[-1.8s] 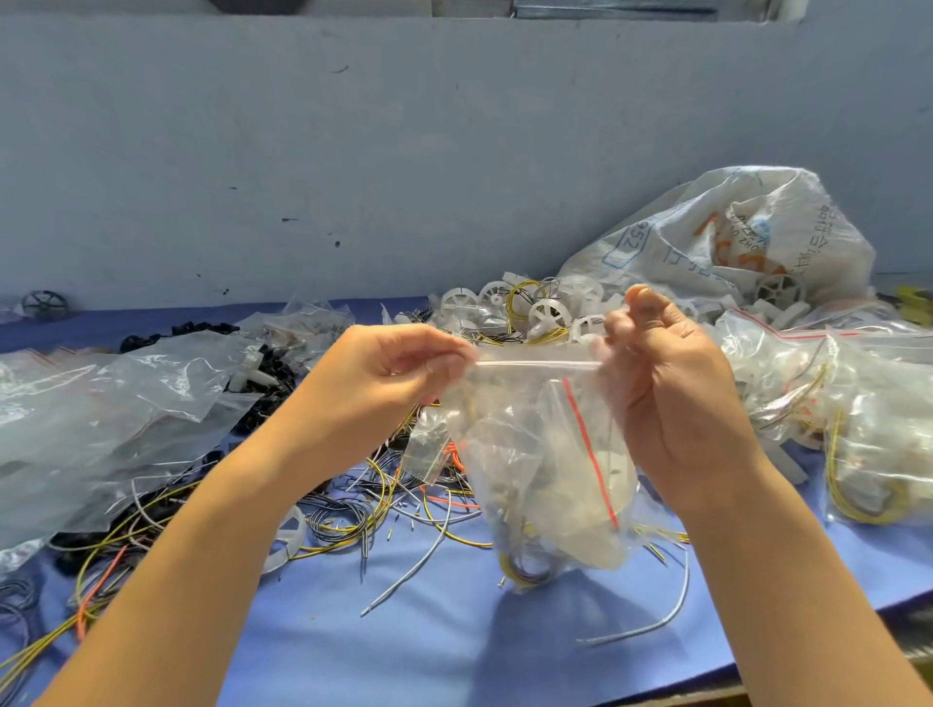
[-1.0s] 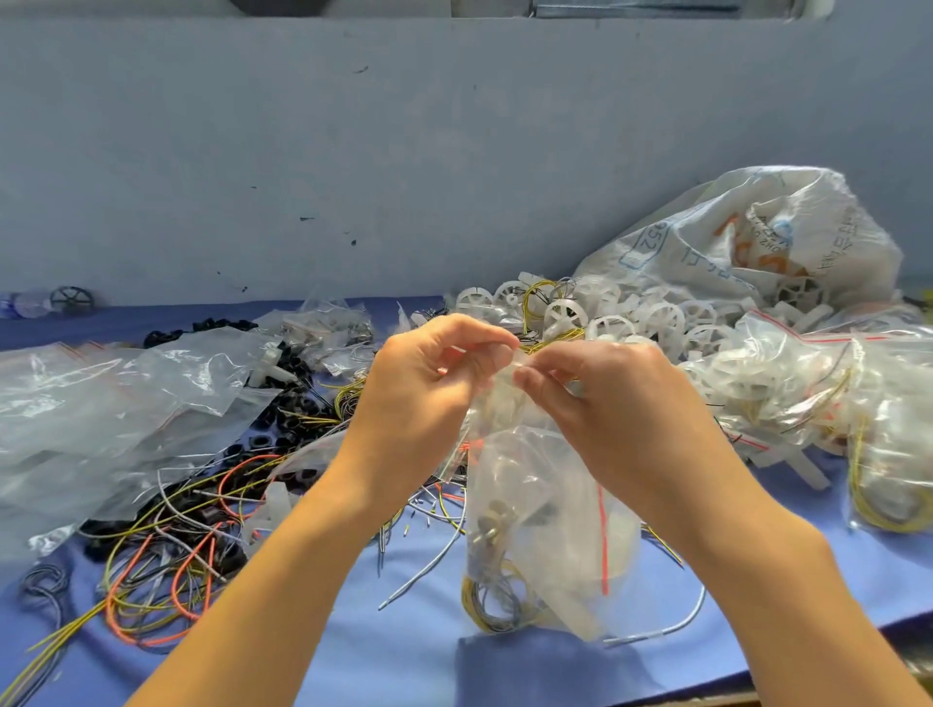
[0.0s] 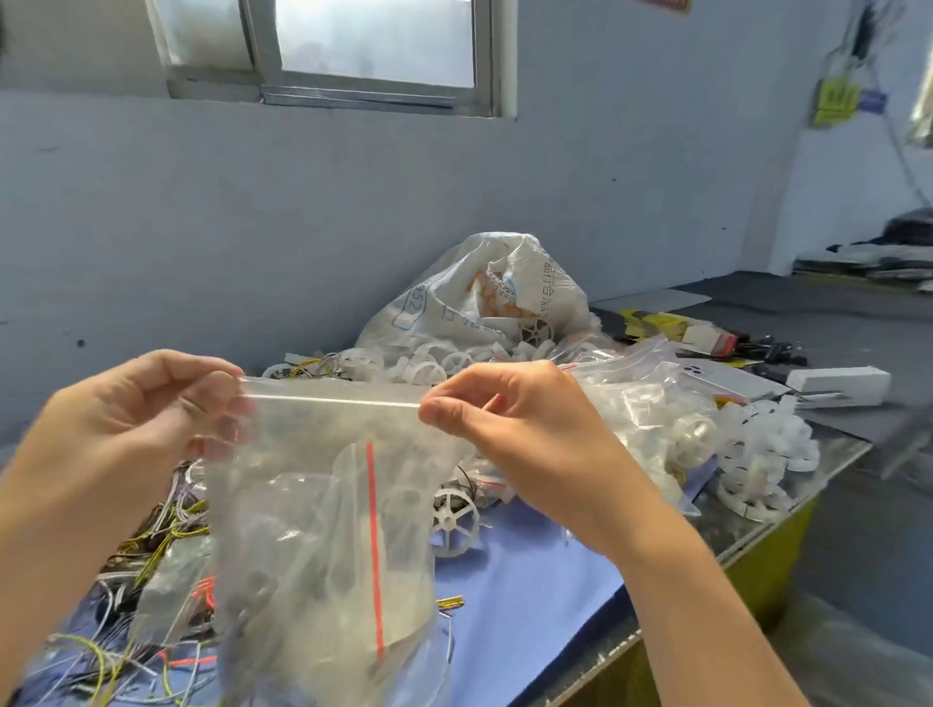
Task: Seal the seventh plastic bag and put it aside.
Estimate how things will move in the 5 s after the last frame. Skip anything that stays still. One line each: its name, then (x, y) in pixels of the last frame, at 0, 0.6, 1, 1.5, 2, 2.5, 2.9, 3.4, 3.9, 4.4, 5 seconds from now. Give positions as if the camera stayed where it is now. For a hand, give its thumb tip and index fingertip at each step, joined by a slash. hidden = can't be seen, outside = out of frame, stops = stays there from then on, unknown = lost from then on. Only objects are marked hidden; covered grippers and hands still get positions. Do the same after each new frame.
filled clear zip bag with red stripe: (328, 539) (587, 219) (630, 346) (656, 331) hidden hidden hidden hidden hidden hidden hidden
clear zip bag: hidden hidden hidden hidden outside outside outside outside (97, 652) (212, 672) (216, 681)
left hand: (224, 379)/(250, 370) (528, 214)/(550, 208) (573, 375)/(581, 380) (472, 378)/(473, 390) outside outside outside outside (45, 539)/(72, 500) (205, 654)/(210, 617) (209, 660)/(216, 621)
right hand: (422, 411)/(421, 415) (638, 212)/(629, 220) (673, 388)/(661, 393) (492, 380)/(476, 381) (2, 563)/(9, 561) outside (50, 459)/(37, 410) outside (198, 529)/(182, 538) (302, 583)/(313, 577) (343, 571)/(355, 577)

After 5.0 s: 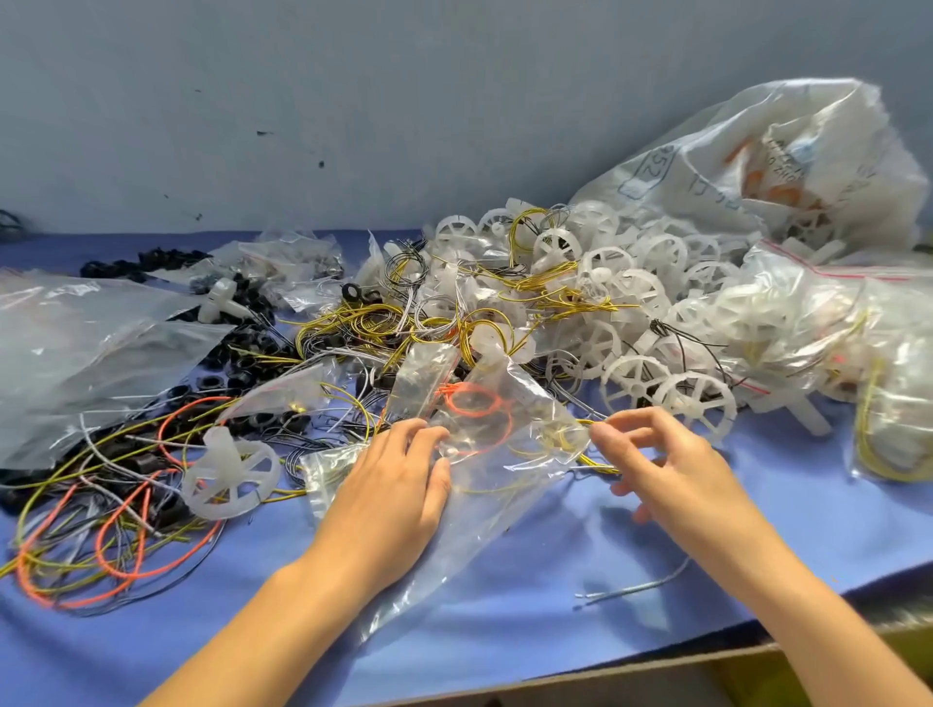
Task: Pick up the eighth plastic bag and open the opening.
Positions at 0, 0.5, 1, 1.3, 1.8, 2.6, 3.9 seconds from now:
clear zip bag: (466, 481) (503, 545) (491, 545) (505, 541) (497, 536) (563, 516) (568, 533)
white plastic wheel with axle: (503, 347) (503, 347) (503, 347) (503, 347) (503, 347) (488, 332) (321, 417)
left hand: (444, 462)/(445, 433) (507, 516)/(518, 489) (466, 507)/(460, 439) (445, 513)/(429, 436) (454, 472)/(465, 442) (490, 375)/(485, 344) (282, 417)/(298, 459)
right hand: (600, 425)/(602, 436) (591, 393)/(566, 378) (497, 473)/(495, 426) (576, 453)/(571, 408) (474, 465)/(455, 432) (502, 446)/(489, 450) (414, 492)/(388, 514)

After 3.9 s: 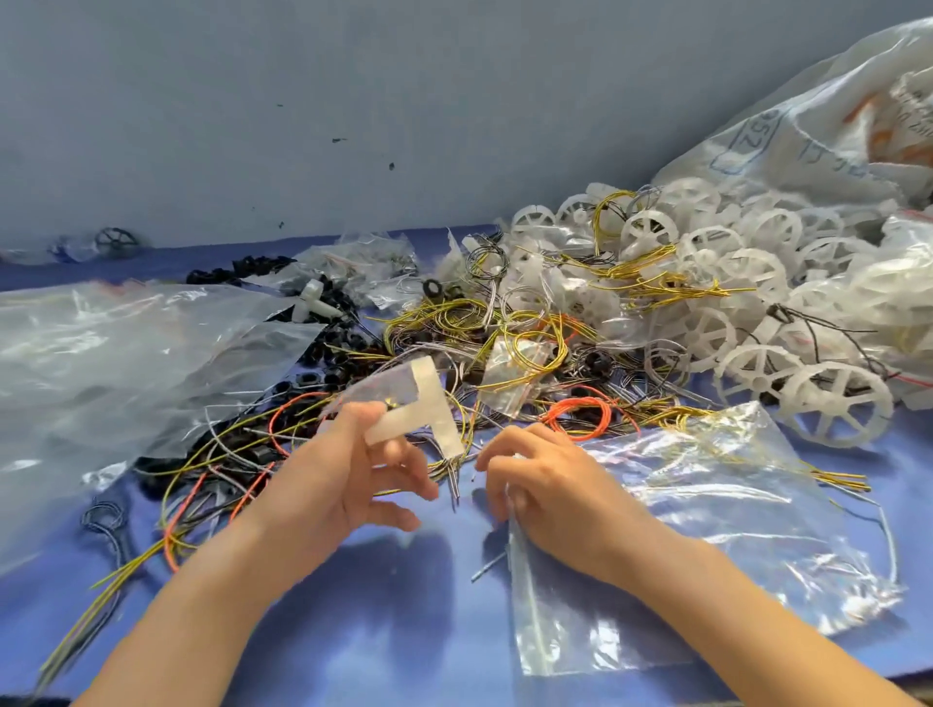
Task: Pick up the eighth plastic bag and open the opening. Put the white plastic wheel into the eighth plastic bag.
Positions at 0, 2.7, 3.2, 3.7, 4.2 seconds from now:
clear zip bag: (692, 539) (667, 496) (693, 479) (703, 480) (703, 480)
white plastic wheel with axle: (429, 410) hidden (810, 519) stops
white spoked plastic wheel: (758, 382) (758, 382) (758, 382) (759, 371) (753, 346)
left hand: (391, 409)/(408, 452) (611, 467)/(624, 472) (542, 333)/(568, 330) (507, 343)/(530, 332) (467, 355)/(492, 343)
right hand: (519, 489)/(494, 511) (584, 391)/(551, 392) (653, 351)/(622, 351) (753, 367)/(734, 351) (775, 317)/(761, 301)

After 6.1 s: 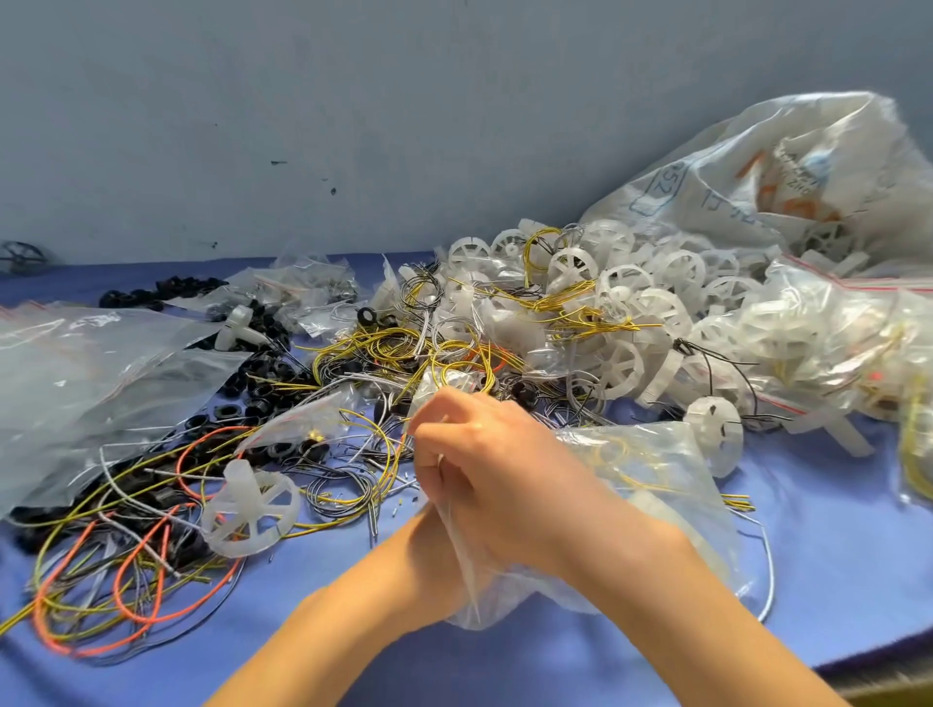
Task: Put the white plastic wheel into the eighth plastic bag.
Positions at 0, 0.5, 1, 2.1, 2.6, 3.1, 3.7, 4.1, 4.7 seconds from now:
clear zip bag: (598, 518) (598, 522) (575, 510) (553, 538) stops
coiled yellow wire: (464, 370) (464, 370) (464, 370) (465, 372) (456, 360) (440, 374) (407, 369) (425, 380) (393, 348)
right hand: (435, 475)/(421, 490) (438, 475)/(419, 505) (440, 428)/(408, 438) (476, 414)/(454, 429) (536, 361)/(527, 298) (478, 366)/(464, 378) (469, 406)/(430, 398) (473, 397)/(437, 385) (486, 385)/(466, 390)

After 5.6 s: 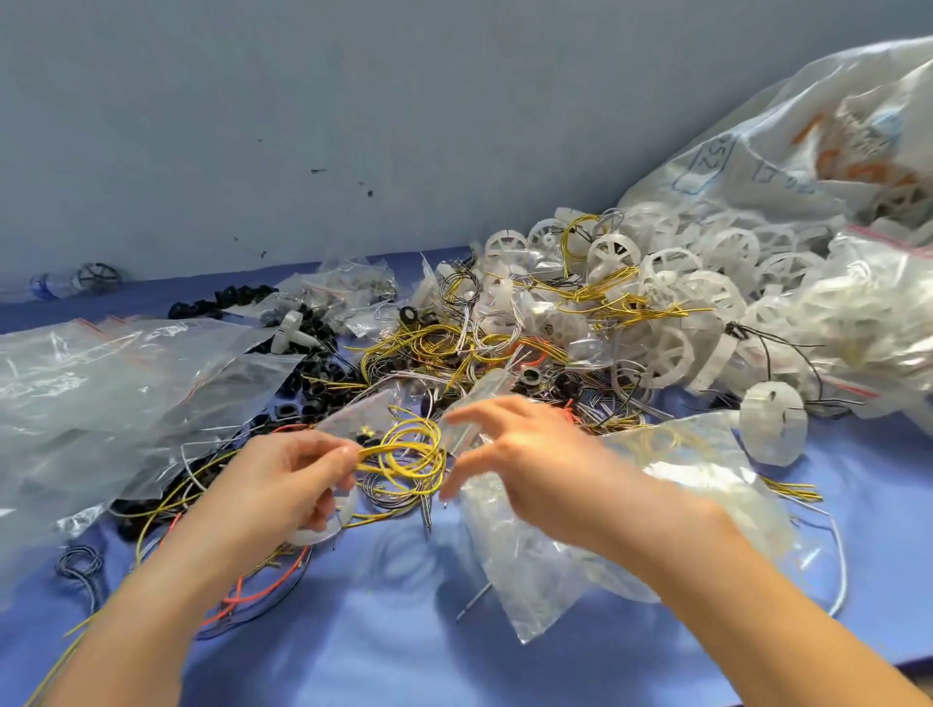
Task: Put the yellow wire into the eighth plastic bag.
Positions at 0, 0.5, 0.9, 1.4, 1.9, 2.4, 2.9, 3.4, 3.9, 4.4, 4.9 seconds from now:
clear zip bag: (627, 518) (615, 509) (615, 513) (600, 510) (576, 508) stops
coiled yellow wire: (407, 456) hidden hidden hidden hidden hidden hidden (650, 454) stops
coiled orange wire: (543, 432) (543, 432) (543, 432) (543, 432) (544, 424) (556, 416) (549, 376) (516, 372) (469, 336) (468, 332) (398, 410)
left hand: (352, 449)/(365, 460) (462, 476)/(475, 499) unknown
right hand: (507, 473)/(429, 490) (482, 444)/(469, 463) (463, 454)/(441, 481) (601, 386)/(573, 376) (548, 414)/(567, 401) (554, 420)/(541, 403) (550, 361)/(551, 358) (546, 357)/(537, 367) (534, 339)/(523, 351) (464, 367)/(476, 374) (459, 451)/(415, 453)

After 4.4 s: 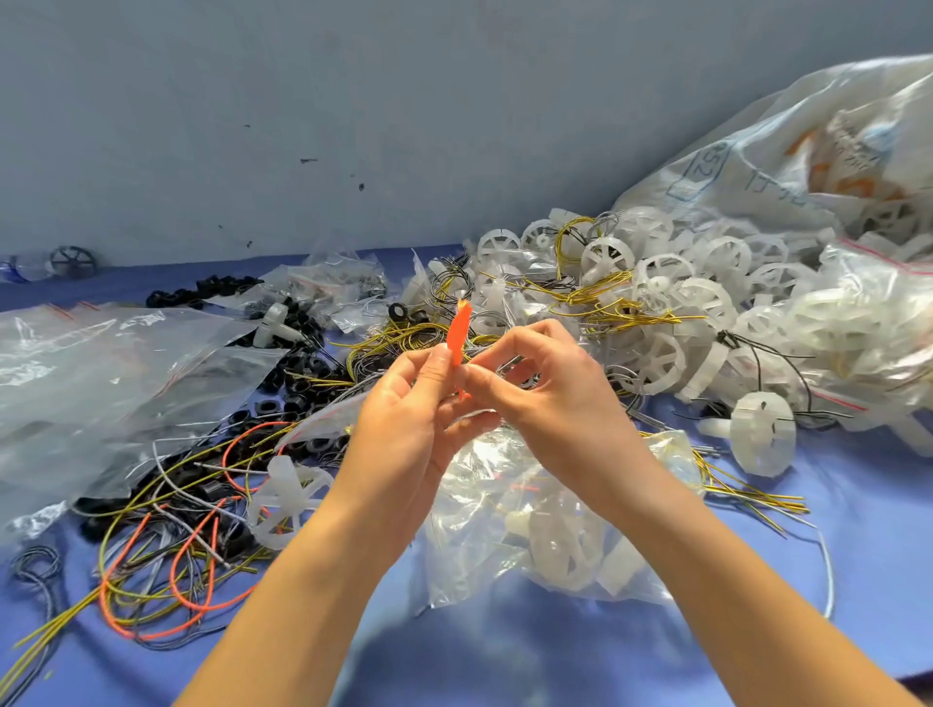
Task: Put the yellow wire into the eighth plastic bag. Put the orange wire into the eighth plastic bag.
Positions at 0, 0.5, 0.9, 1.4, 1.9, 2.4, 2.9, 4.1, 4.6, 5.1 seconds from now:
coiled orange wire: (459, 332) (384, 411) (436, 473) (469, 478) (500, 482) (530, 486) stops
coiled gray-white wire: (483, 336) (483, 336) (483, 336) (483, 336) (483, 336) (483, 336) (494, 331) (510, 354) (498, 375) (493, 373)
left hand: (451, 347)/(465, 361) (357, 403)/(369, 408) (425, 462)/(439, 484) unknown
right hand: (454, 369)/(466, 377) (446, 455)/(400, 456) (444, 444)/(422, 453) (431, 478)/(407, 492) (521, 433)/(477, 408) (512, 418)/(488, 424) (578, 376)/(552, 379) (536, 344)/(516, 351) (535, 365)/(509, 362) (527, 372)/(509, 389)

